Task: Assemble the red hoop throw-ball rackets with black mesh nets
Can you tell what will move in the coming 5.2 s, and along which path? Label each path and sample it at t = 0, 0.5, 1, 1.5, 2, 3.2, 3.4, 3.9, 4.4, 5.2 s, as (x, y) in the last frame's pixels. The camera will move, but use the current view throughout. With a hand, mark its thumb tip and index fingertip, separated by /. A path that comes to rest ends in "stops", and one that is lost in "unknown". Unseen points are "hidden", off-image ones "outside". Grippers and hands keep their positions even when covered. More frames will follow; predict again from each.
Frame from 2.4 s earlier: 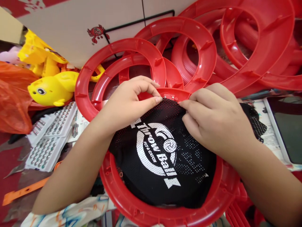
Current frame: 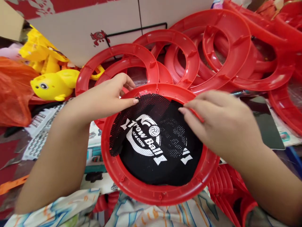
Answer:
left hand: (138, 99)/(135, 89) (159, 98)/(160, 97) (159, 94)/(155, 96) (160, 91)/(156, 95) (160, 92)/(155, 95) (162, 99)/(169, 100) (159, 98)/(167, 98) (149, 99)/(159, 84) (167, 93)/(173, 92) (171, 93)/(167, 97)
right hand: (181, 108)/(184, 109) (177, 105)/(176, 107) (173, 95)/(166, 98) (171, 95)/(168, 99) (180, 94)/(175, 84) (181, 92)/(175, 83) (187, 102)/(190, 108) (184, 115)/(185, 120) (189, 99)/(173, 95) (187, 101)/(176, 98)

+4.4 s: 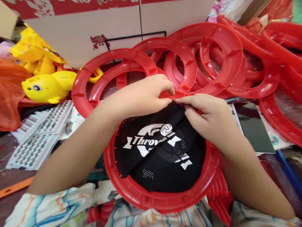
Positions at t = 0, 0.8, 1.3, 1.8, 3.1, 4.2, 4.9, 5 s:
black mesh net with white Throw Ball logo: (150, 137) (150, 137) (152, 137) (152, 138) (146, 139) (149, 143) (151, 145) (151, 144)
left hand: (167, 99)/(173, 98) (171, 99)/(167, 102) (171, 100)/(168, 104) (171, 100)/(168, 103) (158, 101)/(163, 91) (164, 98)/(160, 102) stops
right hand: (189, 105)/(173, 100) (186, 107)/(175, 103) (195, 107)/(184, 100) (189, 108)/(179, 107) (176, 130)/(187, 135) (180, 106)/(168, 101) (181, 106)/(171, 102) (182, 106)/(172, 102)

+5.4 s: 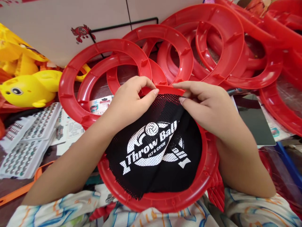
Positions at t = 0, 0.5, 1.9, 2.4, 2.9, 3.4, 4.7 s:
black mesh net with white Throw Ball logo: (148, 144) (151, 144) (144, 149) (148, 151) (150, 148) (151, 147) (153, 147)
left hand: (156, 90)/(155, 91) (164, 105)/(173, 101) (136, 101)/(139, 82) (143, 96)/(149, 90) (154, 99)/(156, 98) (153, 91)/(152, 95) (151, 93)/(153, 96)
right hand: (185, 98)/(171, 85) (187, 98)/(173, 87) (176, 125)/(179, 132) (175, 110)/(161, 113) (175, 103)/(160, 99) (172, 101)/(160, 97) (178, 94)/(169, 80)

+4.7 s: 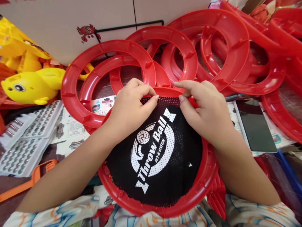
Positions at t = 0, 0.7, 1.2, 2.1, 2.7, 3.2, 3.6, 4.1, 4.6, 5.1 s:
left hand: (155, 95)/(156, 99) (153, 97)/(160, 91) (159, 104)/(167, 99) (131, 108)/(131, 90) (153, 99)/(151, 103) (150, 93)/(150, 97) (150, 94)/(150, 98) (150, 95)/(151, 98) (158, 106)/(166, 102) (157, 105)/(164, 102)
right hand: (182, 97)/(173, 83) (181, 96)/(172, 86) (180, 98)/(171, 88) (177, 120)/(179, 127) (183, 111)/(167, 114) (174, 107)/(161, 102) (172, 109)/(162, 102) (179, 107)/(169, 101) (183, 98)/(173, 89) (184, 97)/(173, 92)

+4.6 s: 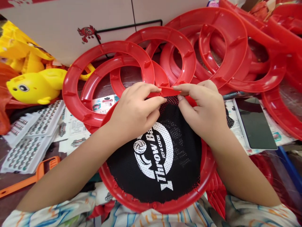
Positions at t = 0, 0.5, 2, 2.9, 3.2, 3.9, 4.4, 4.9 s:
red plastic hoop: (157, 150) (158, 150) (150, 150) stops
black mesh net with white Throw Ball logo: (154, 150) (154, 150) (144, 151) stops
left hand: (157, 104)/(165, 100) (156, 103)/(163, 100) (142, 97)/(147, 93) (149, 91)/(147, 94) (148, 89)/(146, 93) (153, 98)/(161, 97) (153, 101)/(163, 101) (153, 101)/(158, 90)
right hand: (181, 96)/(172, 87) (182, 94)/(172, 90) (171, 116)/(174, 121) (167, 106)/(157, 99) (165, 104)/(156, 96) (175, 98)/(166, 89) (175, 101)/(167, 92) (178, 112)/(185, 114)

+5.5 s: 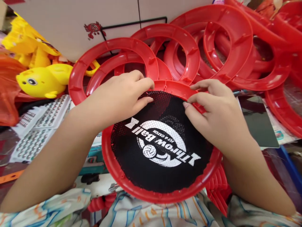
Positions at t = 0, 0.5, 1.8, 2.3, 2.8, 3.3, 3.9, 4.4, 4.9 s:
black mesh net with white Throw Ball logo: (160, 141) (162, 143) (162, 141) (162, 141) (163, 141) (154, 143) (157, 145) stops
left hand: (151, 98)/(151, 92) (167, 93)/(165, 93) (163, 85)/(161, 89) (164, 87)/(161, 90) (164, 92)/(165, 90) (156, 95)/(160, 86) (172, 95)/(169, 100) (170, 91)/(165, 95) (169, 89)/(165, 93)
right hand: (186, 101)/(185, 105) (186, 99)/(185, 107) (188, 92)/(188, 99) (189, 92)/(188, 98) (189, 94)/(189, 100) (189, 114)/(188, 112) (184, 111)/(183, 110) (192, 106)/(191, 110) (194, 103)/(194, 110)

